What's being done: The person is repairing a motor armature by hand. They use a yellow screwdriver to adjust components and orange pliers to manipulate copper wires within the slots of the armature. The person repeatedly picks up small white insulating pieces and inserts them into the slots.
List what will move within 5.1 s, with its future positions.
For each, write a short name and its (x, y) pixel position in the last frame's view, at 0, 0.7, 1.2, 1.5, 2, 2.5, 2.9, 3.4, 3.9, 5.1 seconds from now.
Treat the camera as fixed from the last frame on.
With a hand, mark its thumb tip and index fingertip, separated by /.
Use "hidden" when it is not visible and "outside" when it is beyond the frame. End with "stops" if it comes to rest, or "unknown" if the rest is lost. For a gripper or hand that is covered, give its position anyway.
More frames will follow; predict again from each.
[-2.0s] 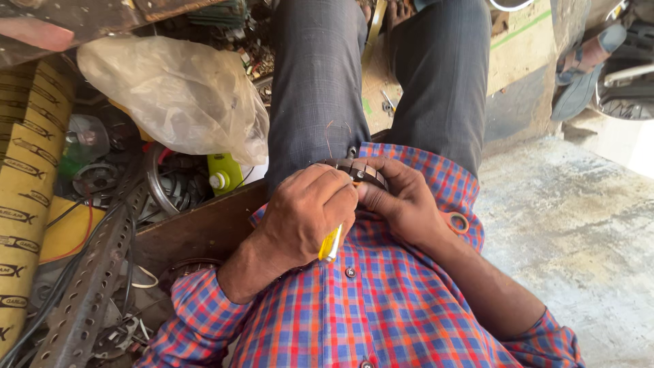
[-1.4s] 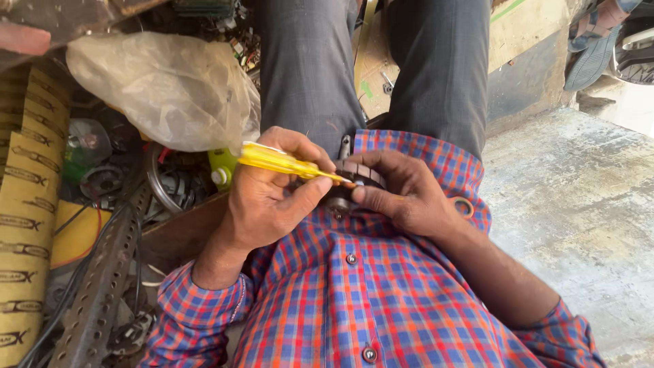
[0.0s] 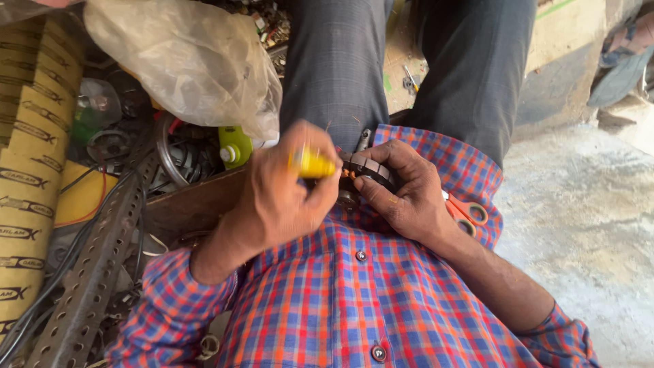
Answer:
round motor armature with copper windings: (358, 176) (377, 176) (352, 176) (338, 175) (346, 183) stops
yellow screwdriver: (315, 165) (364, 142) (291, 187) (365, 221) (348, 220) stops
orange-handled scissors: (460, 212) (460, 212) (460, 212) (460, 212) (460, 212) (439, 210) (446, 162) (381, 139) (383, 141) (439, 199)
small white insulating piece: hidden hidden hidden hidden hidden hidden (335, 25) (376, 80) (375, 83) (372, 95)
left hand: (335, 166)/(328, 151) (365, 163)/(375, 141) (318, 193)/(310, 188) (337, 226)/(344, 213) outside outside (324, 11)/outside (369, 83)/(369, 67) (370, 82)/(369, 72) (368, 100)/(368, 59)
right hand: (361, 182)/(360, 166) (364, 184)/(361, 164) (366, 180)/(361, 164) (368, 177)/(359, 159) (448, 204)/(452, 194) (443, 227)/(449, 203) (446, 183)/(448, 136) (371, 172)/(375, 106) (377, 168)/(377, 114) (448, 206)/(455, 190)

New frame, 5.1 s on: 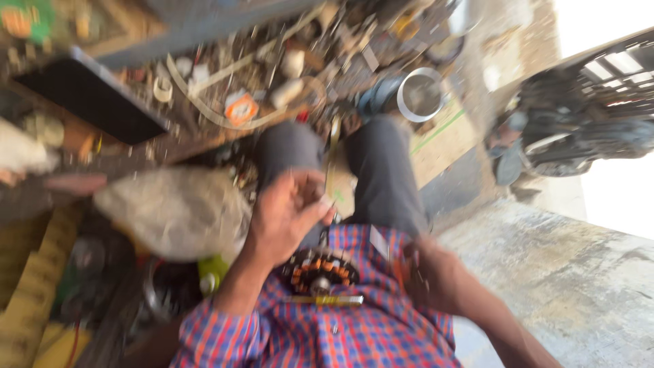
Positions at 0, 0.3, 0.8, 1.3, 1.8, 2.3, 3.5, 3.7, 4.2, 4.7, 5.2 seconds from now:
round motor armature with copper windings: (321, 272) (321, 272) (321, 272) (321, 272) (321, 272) (329, 242) (332, 256) (331, 254) (334, 254) stops
orange-handled scissors: (396, 266) (405, 262) (418, 256) stops
small white insulating piece: (327, 202) (355, 240) (332, 232) (328, 234) (324, 237) (320, 239) (330, 245) (334, 247) stops
left hand: (325, 206)/(320, 181) (349, 242)/(349, 236) (330, 234)/(325, 216) (338, 218)/(326, 205) (316, 218)/(306, 206) (313, 247)/(316, 237) (332, 259)/(329, 246) (338, 261)/(334, 247) (324, 253)/(328, 243) (324, 250)/(330, 241) (333, 254)/(334, 243)
right hand: (407, 271)/(409, 257) (376, 261)/(382, 236) (341, 239)/(337, 231) (346, 187)/(348, 183) (340, 225)/(330, 208) (349, 245)/(338, 224) (337, 260)/(337, 244) stops

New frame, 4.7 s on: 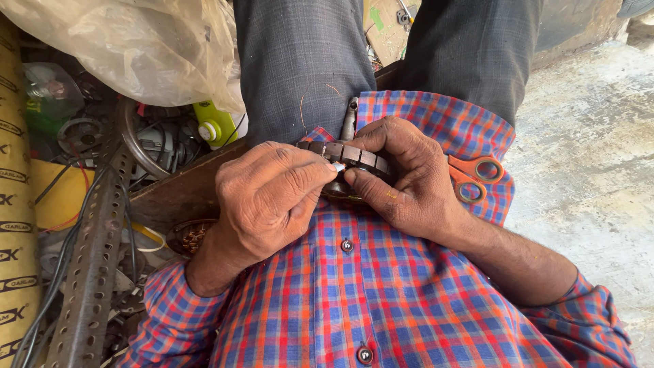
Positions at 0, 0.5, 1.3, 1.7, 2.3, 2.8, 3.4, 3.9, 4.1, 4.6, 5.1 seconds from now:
round motor armature with copper windings: (344, 164) (346, 162) (334, 172) (325, 170) (330, 163) (341, 141) (320, 167) (336, 168) (352, 167) (368, 169) (340, 160)
yellow screwdriver: (347, 198) (347, 198) (347, 198) (347, 198) (347, 198) (347, 198) (205, 182) (277, 156) (333, 128) (357, 157) (269, 120)
left hand: (321, 169)/(330, 162) (334, 179)/(339, 164) (330, 188)/(317, 143) (327, 169)/(316, 152) (326, 178)/(331, 157) (303, 197)/(307, 178) (264, 176)/(254, 165) (320, 171)/(303, 146) (362, 155)/(346, 122) (363, 171)/(368, 149) (309, 141)/(284, 121)
right hand: (348, 176)/(350, 154) (349, 176)/(349, 153) (351, 188)/(348, 163) (341, 176)/(342, 160) (354, 168)/(338, 146) (403, 119)/(374, 99) (336, 175)/(331, 134) (362, 172)/(350, 141) (369, 171)/(358, 144) (358, 174)/(354, 144) (352, 168)/(349, 145)

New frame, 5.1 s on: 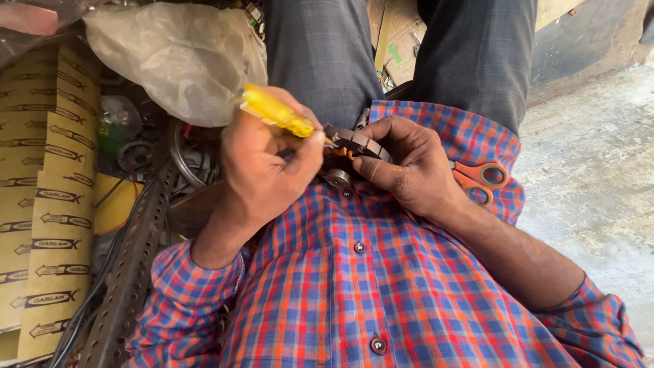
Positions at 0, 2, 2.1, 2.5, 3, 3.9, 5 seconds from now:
round motor armature with copper windings: (347, 155) (337, 178) stops
yellow screwdriver: (283, 116) (361, 199) stops
orange-handled scissors: (473, 177) (450, 176) (463, 167) (363, 126) (379, 117) (411, 142) hidden
small white insulating piece: hidden hidden hidden (337, 47) (345, 57) (346, 82) (359, 152)
right hand: (359, 164)/(357, 144) (458, 201)/(452, 166) (459, 191)/(456, 147) (364, 159)/(357, 90) (370, 149)/(366, 87) (413, 166)/(407, 115) (370, 152)/(369, 145)

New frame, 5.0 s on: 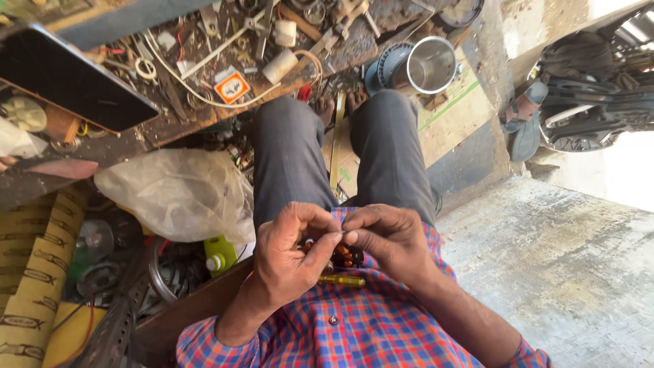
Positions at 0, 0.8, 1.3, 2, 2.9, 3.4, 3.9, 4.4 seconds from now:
round motor armature with copper windings: (337, 254) (323, 246) (329, 242) (330, 243) (332, 250) (324, 251) (326, 245) (324, 241)
small white insulating piece: (342, 234) (313, 225) (322, 234) (328, 235) (330, 243) hidden hidden hidden
left hand: (336, 231)/(325, 218) (309, 222)/(307, 215) (316, 241)/(319, 231) (324, 244)/(325, 233) (323, 257)/(321, 232) (321, 248)/(314, 237) (316, 250)/(321, 237) (302, 283)/(309, 263)
right hand: (349, 234)/(348, 229) (339, 240)/(333, 216) (343, 244)/(331, 229) (335, 247)/(334, 235) (339, 254)/(336, 237) (332, 254)/(329, 239) (336, 253)/(324, 234) (332, 248)/(323, 222)

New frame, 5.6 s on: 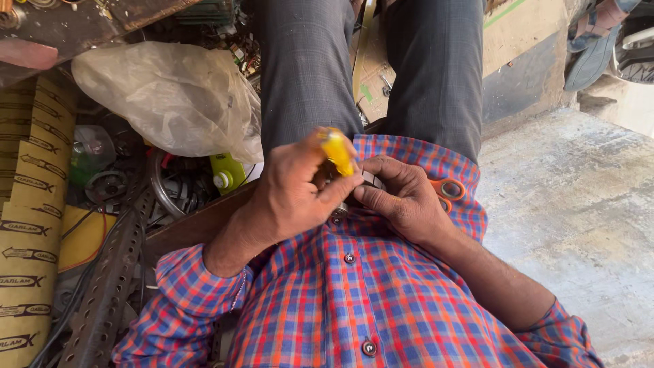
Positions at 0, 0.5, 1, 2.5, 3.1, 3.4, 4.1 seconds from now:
round motor armature with copper windings: (347, 192) (338, 189) (341, 187) (333, 200) stops
yellow screwdriver: (337, 152) (266, 168) (314, 222) (340, 230) stops
orange-handled scissors: (442, 191) (442, 191) (442, 191) (415, 192) (453, 181) stops
left hand: (358, 175)/(350, 156) (318, 176)/(306, 167) (325, 201)/(323, 191) outside outside outside outside
right hand: (358, 193)/(350, 175) (351, 194)/(345, 178) (345, 195)/(339, 178) (427, 217)/(415, 187) (457, 201)/(453, 164) (455, 201)/(452, 158) (451, 200)/(444, 164)

